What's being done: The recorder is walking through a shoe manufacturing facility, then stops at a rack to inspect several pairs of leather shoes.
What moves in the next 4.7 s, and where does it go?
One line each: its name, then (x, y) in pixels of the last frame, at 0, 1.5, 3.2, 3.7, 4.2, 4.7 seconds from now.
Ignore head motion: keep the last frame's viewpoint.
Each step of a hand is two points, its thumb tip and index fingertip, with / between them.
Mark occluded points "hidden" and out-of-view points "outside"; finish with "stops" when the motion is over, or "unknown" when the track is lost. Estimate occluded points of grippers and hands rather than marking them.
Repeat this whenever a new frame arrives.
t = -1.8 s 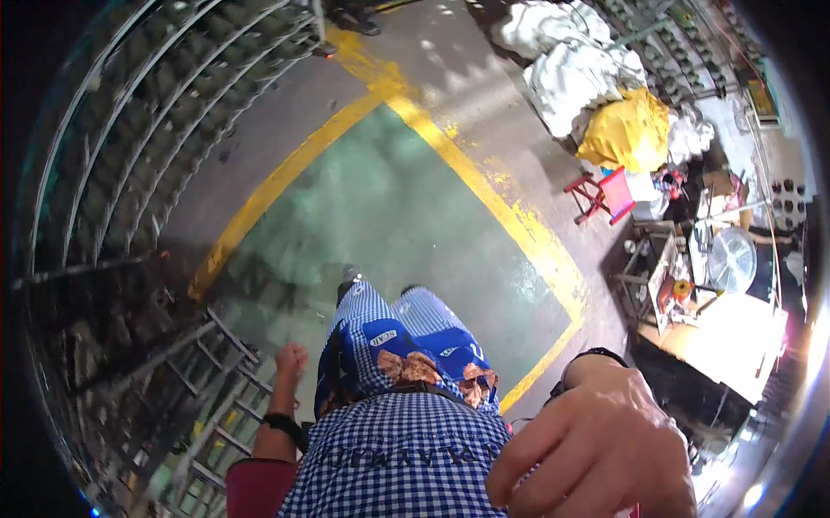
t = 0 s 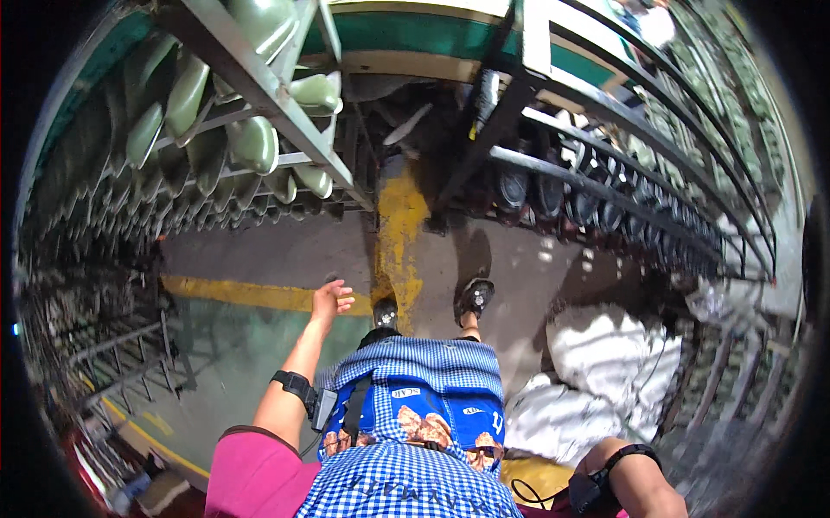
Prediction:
brown leather loafer: hidden (481, 211) (477, 188) (475, 186) (478, 180) (471, 182)
left hand: (336, 288)/(341, 283) (428, 335)/(429, 330) (464, 197)/(450, 199) (481, 205)/(474, 191) (488, 196)/(479, 182) (471, 194)/(463, 183)

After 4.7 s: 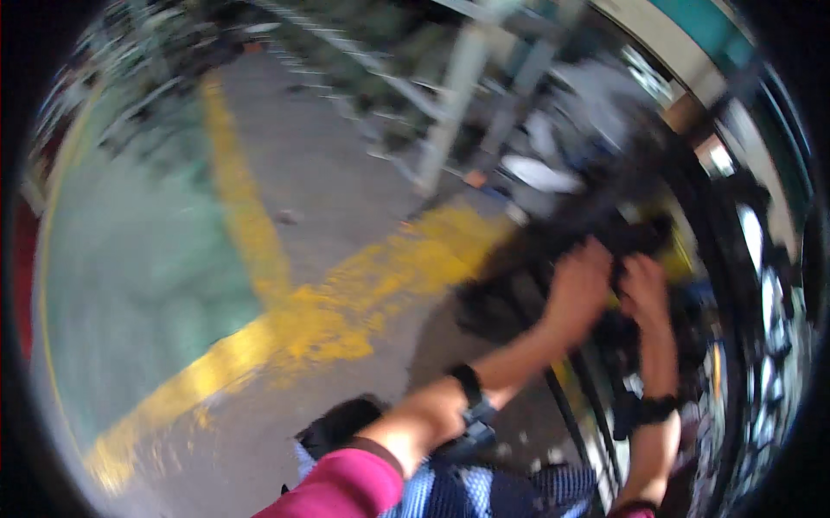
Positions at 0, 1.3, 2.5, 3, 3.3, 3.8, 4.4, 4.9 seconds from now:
brown leather loafer: hidden (650, 304) (651, 305) (644, 320) stops
brown leather loafer: (681, 395) (681, 395) (681, 395) (666, 401) (666, 392) (669, 393) (666, 379) (655, 373)
left hand: (593, 277)/(597, 249) (603, 363)/(635, 320) (599, 359)/(627, 311) (618, 422)/(662, 390) (612, 436)/(647, 426) (616, 430)/(647, 422) (617, 419)/(643, 409) (615, 455)/(646, 448)
right hand: (627, 262)/(623, 269) (657, 311)/(654, 306) (647, 304)/(642, 313) (686, 388)/(685, 385) (673, 378)/(672, 385) (664, 392)/(660, 402) (679, 376)/(690, 363) (690, 424)/(700, 419)

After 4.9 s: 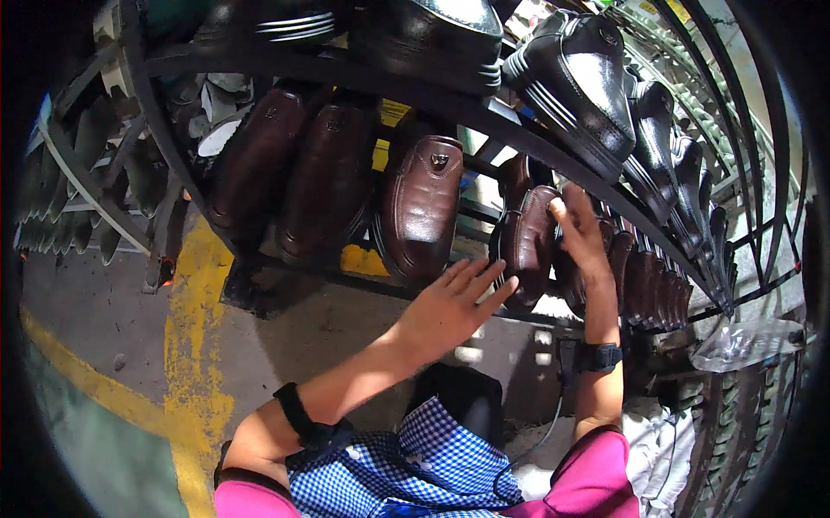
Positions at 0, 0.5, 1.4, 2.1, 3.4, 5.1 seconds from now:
brown leather loafer: (529, 240) (494, 214) (492, 211) (492, 212) (507, 241) (507, 241)
brown leather loafer: (575, 265) (575, 265) (575, 265) (575, 265) (563, 241) (562, 247)
left hand: (478, 312)/(508, 278) (476, 301)/(501, 269) (476, 299)/(500, 268) (491, 293)/(507, 264) (527, 327)/(559, 302) (515, 319)/(544, 291)
right hand: (557, 205)/(569, 189) (529, 199)/(535, 185) (506, 211)/(511, 213) (528, 206)/(520, 213) (568, 241)/(568, 228) (612, 272)/(615, 266)

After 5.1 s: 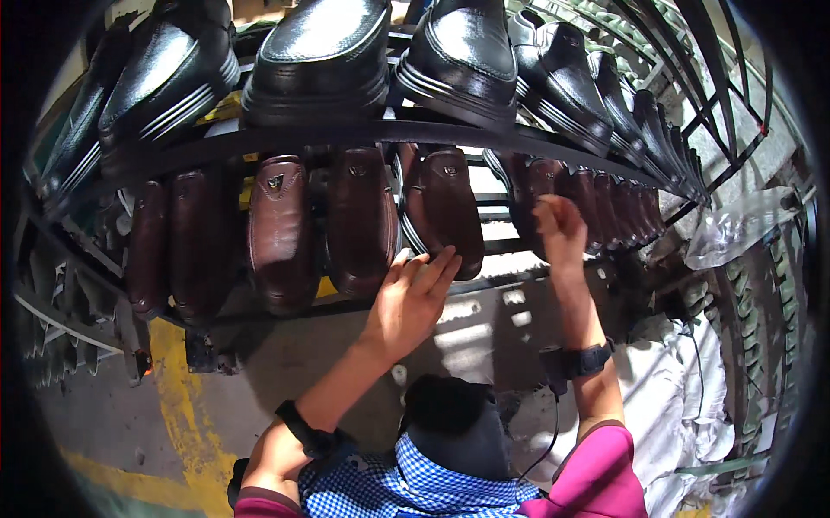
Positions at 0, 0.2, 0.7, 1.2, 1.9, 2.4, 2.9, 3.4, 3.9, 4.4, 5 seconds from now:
brown leather loafer: (442, 207) (443, 210) (446, 206) (447, 209) (445, 222) (462, 238) stops
left hand: (437, 299)/(453, 259) (436, 299)/(453, 260) (434, 303)/(454, 259) (432, 307)/(453, 262) (428, 308)/(445, 265) (429, 293)/(444, 259) (504, 364)/(522, 348) (496, 346)/(509, 335) (507, 342)/(520, 334) (504, 340)/(516, 333) (505, 338)/(514, 331)
right hand: (536, 208)/(538, 200) (566, 201)/(570, 187) (547, 191)/(552, 195) (554, 192)/(556, 198) (547, 197)/(545, 202) (587, 209)/(588, 195) (569, 209)/(563, 193) (571, 209)/(569, 196) (571, 208)/(569, 206) (612, 211)/(615, 198) (610, 225)/(617, 210)

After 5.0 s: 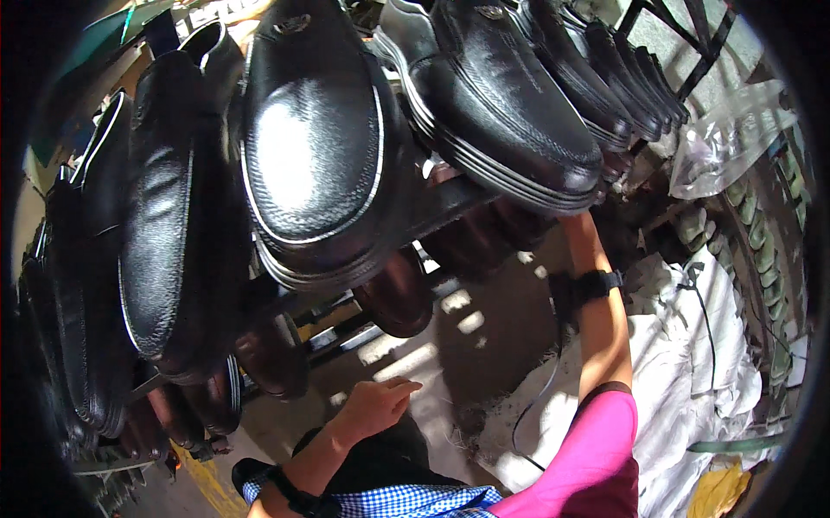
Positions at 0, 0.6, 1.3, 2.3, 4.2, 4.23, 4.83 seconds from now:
left hand: (407, 399)/(417, 388) (413, 394)/(425, 381) (398, 391)/(409, 383) (401, 388)/(404, 376) (404, 384)/(411, 374) stops
right hand: (534, 200)/(541, 174) (526, 190)/(530, 162) (509, 192)/(511, 163) (556, 202)/(558, 189) (558, 202)/(563, 188) stops

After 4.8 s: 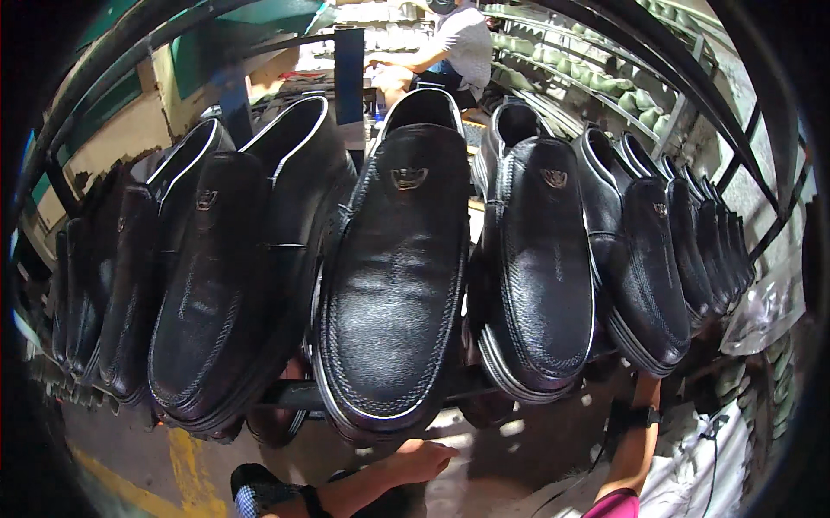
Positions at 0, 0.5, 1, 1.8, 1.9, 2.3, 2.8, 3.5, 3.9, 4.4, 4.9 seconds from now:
left hand: (446, 464)/(457, 456) (398, 501)/(438, 470) outside/(434, 505) (372, 487)/(398, 471) (370, 490)/(392, 475) (372, 507)/(400, 498) (375, 473)/(399, 473) (432, 476)/(447, 469) (452, 480)/(465, 475) (450, 463)/(461, 457) (471, 464)/(482, 452)
right hand: (635, 344)/(643, 333) (633, 334)/(640, 322) (631, 317)/(638, 304) (647, 343)/(651, 331) (640, 375)/(640, 363) (424, 482)/(428, 473) (447, 503)/(450, 495) (604, 417)/(611, 400) (668, 329)/(673, 317) (653, 301)/(654, 290) (654, 302)/(658, 286)

